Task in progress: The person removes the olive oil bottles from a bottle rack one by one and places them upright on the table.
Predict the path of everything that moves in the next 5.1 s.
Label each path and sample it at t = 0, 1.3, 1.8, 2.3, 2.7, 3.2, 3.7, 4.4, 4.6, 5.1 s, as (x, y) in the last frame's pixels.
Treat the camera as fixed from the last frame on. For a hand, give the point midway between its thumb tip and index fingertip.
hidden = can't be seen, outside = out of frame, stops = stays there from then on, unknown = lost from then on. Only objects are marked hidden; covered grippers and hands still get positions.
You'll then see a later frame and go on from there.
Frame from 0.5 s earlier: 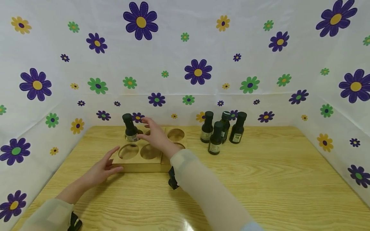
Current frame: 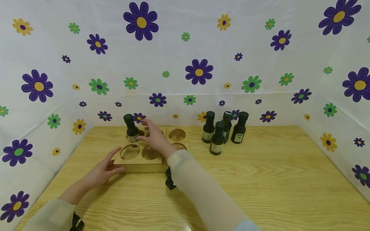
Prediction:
dark green olive oil bottle: (132, 130) (132, 129) (132, 130) (132, 130) (132, 129) (134, 123) (145, 119) (182, 129) (198, 134) (232, 142)
right hand: (142, 128) (136, 129) (135, 130) (135, 130) (135, 129) (137, 121) (148, 117) (184, 129) (200, 134) (232, 142)

